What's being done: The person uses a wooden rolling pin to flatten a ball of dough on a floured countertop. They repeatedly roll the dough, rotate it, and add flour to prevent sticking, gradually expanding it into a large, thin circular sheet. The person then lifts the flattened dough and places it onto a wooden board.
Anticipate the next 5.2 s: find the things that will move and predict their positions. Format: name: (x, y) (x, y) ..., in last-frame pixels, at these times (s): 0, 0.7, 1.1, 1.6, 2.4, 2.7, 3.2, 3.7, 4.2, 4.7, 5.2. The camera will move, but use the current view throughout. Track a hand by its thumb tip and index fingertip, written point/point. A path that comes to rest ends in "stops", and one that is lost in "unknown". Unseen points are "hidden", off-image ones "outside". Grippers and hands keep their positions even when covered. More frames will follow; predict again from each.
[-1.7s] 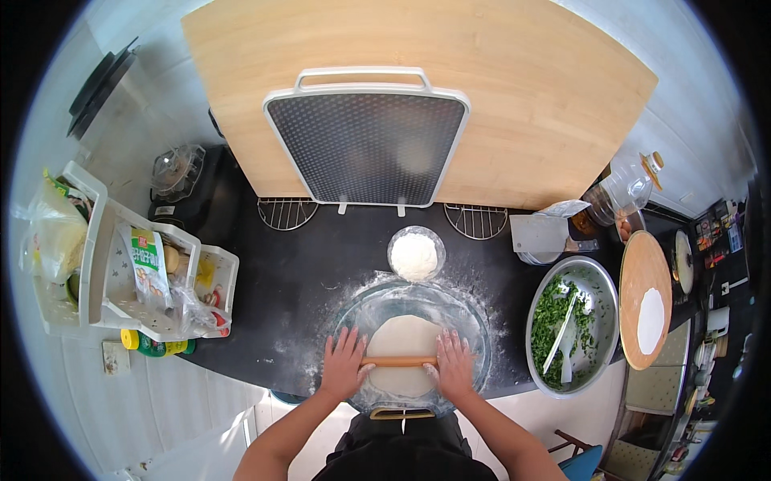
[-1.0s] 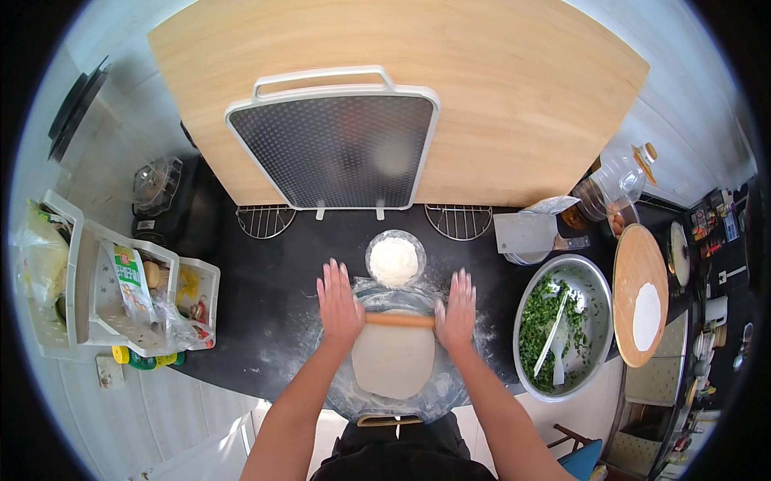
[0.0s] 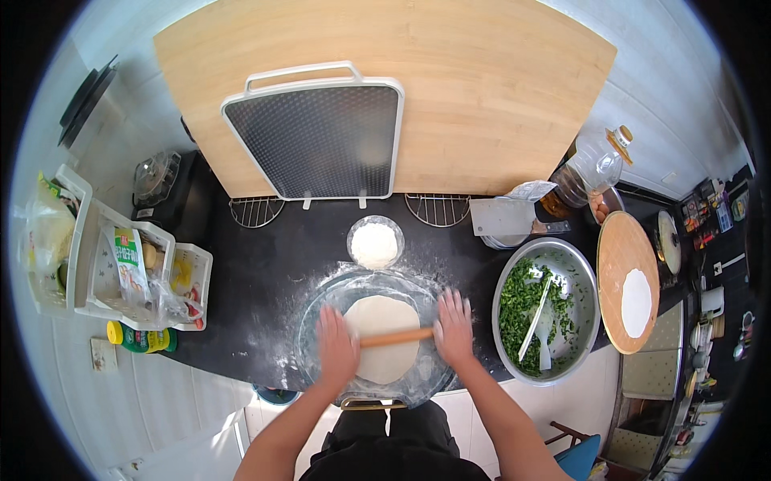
wooden rolling pin: (393, 338) (387, 338) (377, 344) (373, 338) (356, 312) (364, 304) (374, 312) (377, 333) (422, 327) (416, 333) (412, 337)
flat round dough sheet: (381, 339) (384, 339) (378, 343) (376, 341) (374, 338) (374, 337) (380, 336) (376, 337) (377, 336) (353, 332) (382, 328)
left hand: (358, 337)/(336, 310) (357, 329)/(332, 305) (339, 355)/(305, 346) (350, 355)/(317, 340) (345, 304)/(323, 277) (355, 285)/(336, 256) (374, 307)/(352, 281) (378, 348)/(381, 326) (349, 316)/(344, 310) (328, 349)/(326, 353) (376, 372)/(379, 382)
right hand: (434, 324)/(442, 297) (413, 324)/(419, 296) (389, 332)/(380, 306) (382, 343)/(371, 320) (397, 318)/(400, 290) (404, 307)/(417, 282) (415, 316)/(429, 291) (410, 354)/(413, 333) (445, 365)/(453, 352) stops

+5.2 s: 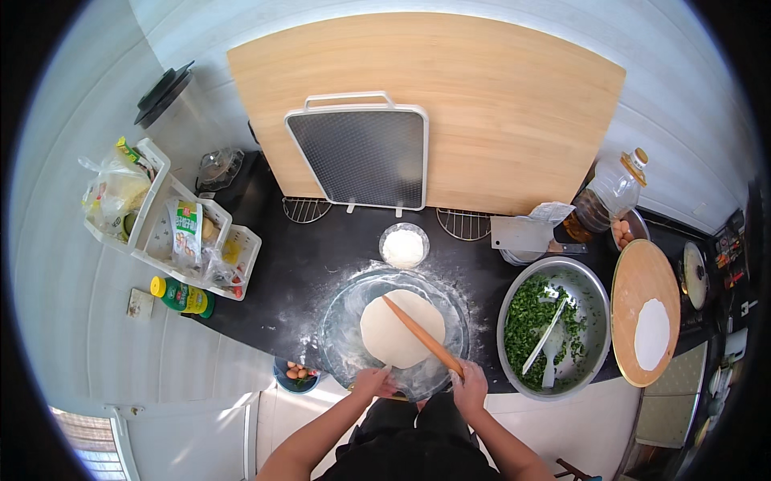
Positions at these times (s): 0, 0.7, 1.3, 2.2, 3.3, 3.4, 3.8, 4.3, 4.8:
wooden rolling pin: (426, 338) (383, 353) (377, 359) (402, 346) (408, 370) (404, 378) (391, 324) (387, 303) (400, 293)
left hand: (389, 367)/(390, 377) (360, 358)/(350, 324) (351, 360)/(342, 326) (391, 350)/(376, 318) (395, 386)/(387, 356) (390, 399)/(383, 370) (368, 306)/(354, 280) (365, 275)/(351, 249) (380, 263)/(363, 235)
right hand: (452, 373)/(458, 361) (408, 373)/(416, 349) (404, 382)/(416, 357) (441, 344)/(452, 319) (444, 379)/(447, 359) (440, 386)/(442, 365) (416, 311)/(430, 284) (416, 290)/(439, 266) (436, 282)/(457, 259)

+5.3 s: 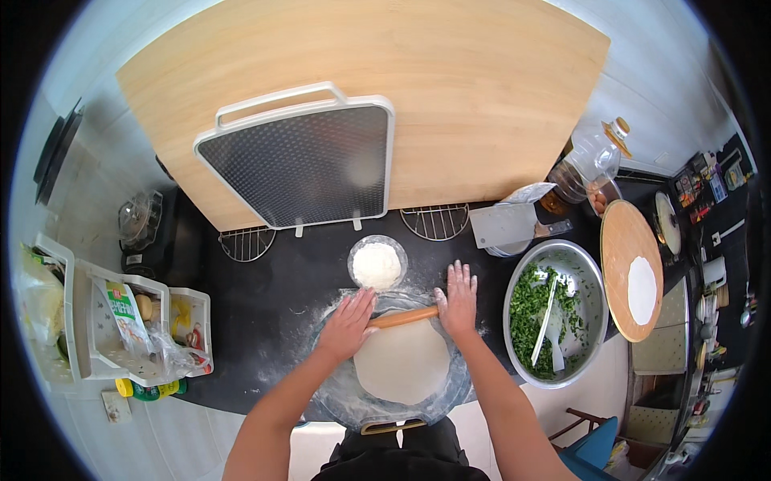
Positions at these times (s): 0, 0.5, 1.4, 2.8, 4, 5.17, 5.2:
wooden rolling pin: (398, 319) (403, 319) (413, 344) (381, 361) (394, 387) (411, 386) (411, 387)
flat round dough sheet: (402, 357) (402, 358) (375, 355) (387, 355) stops
left hand: (375, 331)/(373, 299) (386, 329)/(386, 299) (343, 371)/(341, 374) (349, 345)/(334, 315) (393, 400)/(375, 370) (423, 402)/(412, 374) (422, 407)/(413, 378)
right hand: (436, 294)/(451, 269) (451, 313)/(461, 290) (453, 371)/(456, 359) (419, 348)/(432, 322) (436, 381)/(438, 355) (455, 381)/(458, 356) (457, 384)/(461, 360)

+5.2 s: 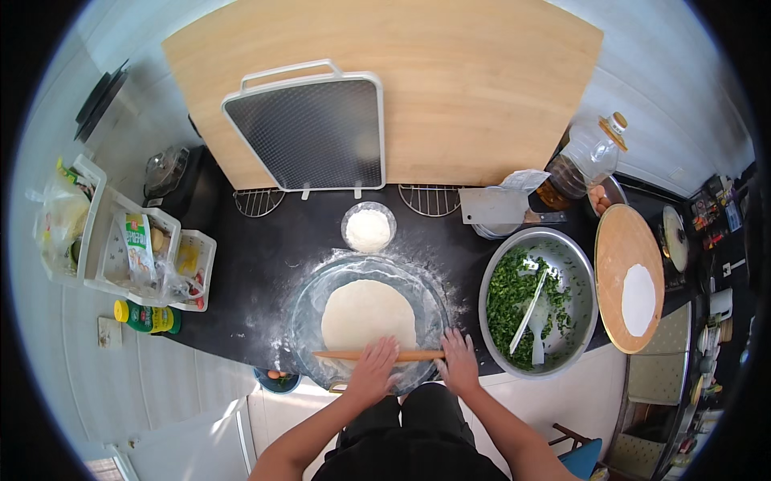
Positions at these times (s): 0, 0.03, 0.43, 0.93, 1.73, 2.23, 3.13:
wooden rolling pin: (388, 356) (388, 356) (398, 318) (412, 309) (406, 306) (399, 288) (379, 305)
left hand: (397, 374)/(391, 343) (395, 379)/(390, 347) (397, 302)/(396, 267) (423, 306)/(428, 273) (382, 310)/(389, 278) (366, 292)/(349, 261) (346, 319)/(327, 289)
right hand: (433, 359)/(439, 334) (434, 363)/(441, 338) (439, 332)/(454, 311) (434, 340)/(449, 320) (420, 308)/(431, 284) (409, 286)/(420, 259) (399, 309)/(405, 285)

